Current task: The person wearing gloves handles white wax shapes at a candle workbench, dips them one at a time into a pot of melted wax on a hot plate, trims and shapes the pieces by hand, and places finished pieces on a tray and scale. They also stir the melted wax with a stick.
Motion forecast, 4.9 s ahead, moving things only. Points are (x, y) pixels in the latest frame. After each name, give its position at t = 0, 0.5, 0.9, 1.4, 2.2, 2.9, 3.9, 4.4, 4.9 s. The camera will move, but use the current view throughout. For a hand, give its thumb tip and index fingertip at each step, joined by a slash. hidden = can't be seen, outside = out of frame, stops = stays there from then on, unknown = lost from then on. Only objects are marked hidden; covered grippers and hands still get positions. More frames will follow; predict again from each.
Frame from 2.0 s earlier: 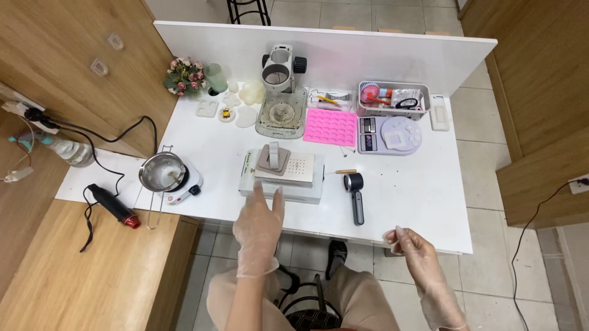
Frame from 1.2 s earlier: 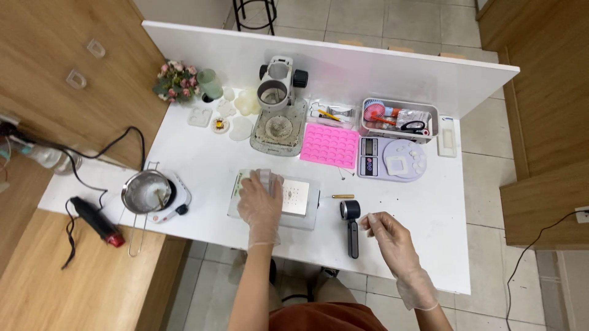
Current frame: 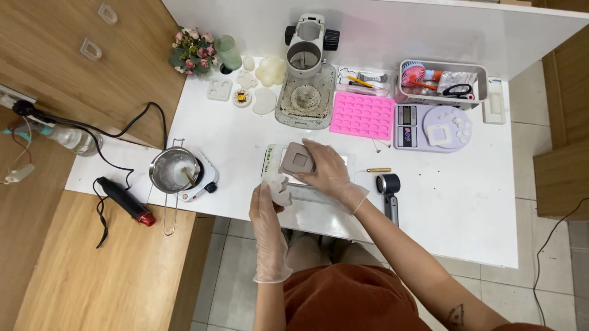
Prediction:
white flower-shaped silicone mold: (278, 189) (278, 175) (289, 187) (334, 209) (360, 212) (354, 213) (358, 223) (359, 225) (354, 171)
left hand: (264, 183)/(276, 179) (282, 174)/(292, 171) (300, 186)/(309, 179) (329, 199)/(330, 192) (345, 191)/(347, 182) (342, 185)/(349, 189) (352, 191)/(352, 196) (360, 196)/(353, 204) (333, 137)/(339, 146)
right hand: (296, 178)/(306, 139) (333, 162)/(315, 165) (322, 182)/(319, 177) (347, 199)/(340, 194) (369, 189)/(356, 189) (373, 187)/(360, 194) (390, 179)/(367, 187) (371, 190)/(352, 201) (372, 151)/(354, 162)

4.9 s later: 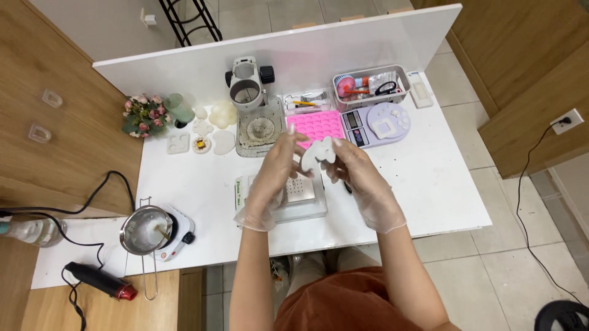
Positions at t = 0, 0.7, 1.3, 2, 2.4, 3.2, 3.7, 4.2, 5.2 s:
white flower-shaped silicone mold: (318, 154) (305, 151) (305, 148) (313, 147) (313, 151) (327, 163) (338, 177) (320, 148) (304, 145)
left hand: (296, 136)/(305, 145) (298, 139)/(301, 139) (304, 139)/(304, 131) (311, 146)/(312, 150) (306, 145)/(315, 147) (318, 152)/(323, 167) (331, 167)/(329, 183) (305, 151)/(315, 144) (296, 142)/(301, 139)
right hand: (335, 139)/(323, 155) (326, 140)/(313, 154) (333, 136)/(311, 143) (328, 143)/(318, 153) (329, 145)/(320, 150) (339, 139)/(322, 144) (339, 142)/(331, 167) (348, 129)/(326, 138) (321, 142)/(303, 159)

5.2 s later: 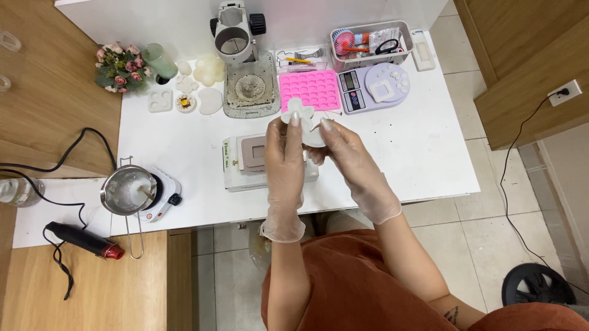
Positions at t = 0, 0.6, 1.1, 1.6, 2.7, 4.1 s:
white flower-shaped silicone mold: (305, 122) (321, 137) (323, 129) (325, 129) (325, 130) (280, 147)
left hand: (297, 118)/(302, 116) (317, 129)/(308, 110) (312, 140)/(310, 128) (314, 139)/(311, 129) (313, 138)/(311, 130) (277, 148)/(268, 145)
right hand: (324, 119)/(303, 137) (324, 153)/(323, 141) (320, 141)/(312, 132) (322, 140)/(313, 124) (326, 140)/(315, 123) (393, 121)/(362, 167)

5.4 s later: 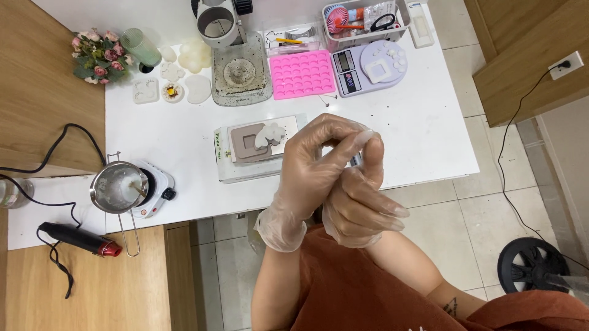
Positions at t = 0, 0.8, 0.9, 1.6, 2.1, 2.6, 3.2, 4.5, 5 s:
white flower-shaped silicone mold: (271, 135) (271, 135) (271, 135) (271, 135) (271, 135) (271, 135) (273, 133) (294, 118) (297, 120)
left hand: (364, 139)/(364, 140) (317, 135)/(315, 129) (327, 145)/(320, 124) (328, 144)/(324, 133) (319, 143)/(311, 137) (309, 135)/(312, 143) (287, 146)/(255, 122) (289, 136)/(278, 117) (292, 139)/(280, 118)
right hand: (374, 138)/(404, 213) (364, 129)/(348, 194) (358, 123)/(320, 159) (343, 134)/(316, 155) (329, 131)/(298, 142) (314, 143)/(306, 156) (328, 112)/(323, 126) (296, 132)/(285, 119) (302, 133)/(292, 132)

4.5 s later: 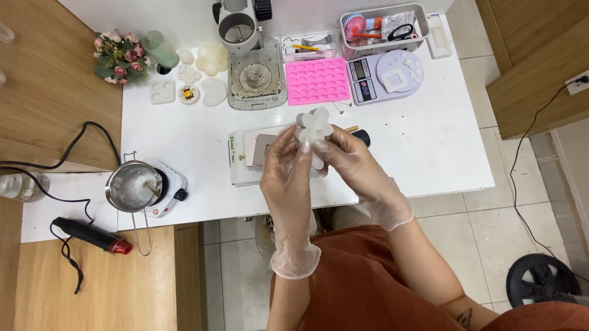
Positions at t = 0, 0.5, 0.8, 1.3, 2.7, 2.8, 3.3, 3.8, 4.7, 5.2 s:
white flower-shaped silicone mold: (314, 130) (317, 131) (317, 131) (317, 132) (326, 157) (327, 156) (327, 155) (327, 158) (328, 165) (328, 168)
left hand: (307, 146)/(295, 126) (310, 149)/(298, 126) (310, 148)/(298, 127) (309, 149)/(300, 128) (300, 130)/(315, 140) (300, 129)/(317, 139) (297, 128)/(320, 132) (302, 131)/(322, 142) (306, 135)/(325, 147) (312, 139)/(324, 151)
right hand: (314, 141)/(301, 127) (319, 142)/(308, 140) (321, 142)/(310, 145) (325, 139)/(312, 142) (348, 130)/(315, 140) (347, 129)/(315, 138) (347, 131)/(318, 141) (348, 135)/(321, 144) (341, 151)/(325, 150) (343, 160)/(326, 152)

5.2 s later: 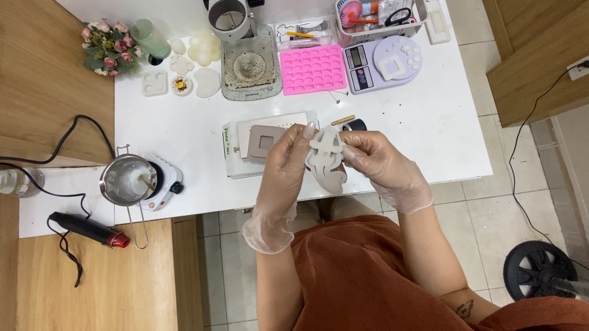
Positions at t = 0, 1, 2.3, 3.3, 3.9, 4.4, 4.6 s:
left hand: (309, 128)/(321, 141) (310, 132)/(322, 141) (305, 135)/(319, 139) (314, 137)/(320, 148) stops

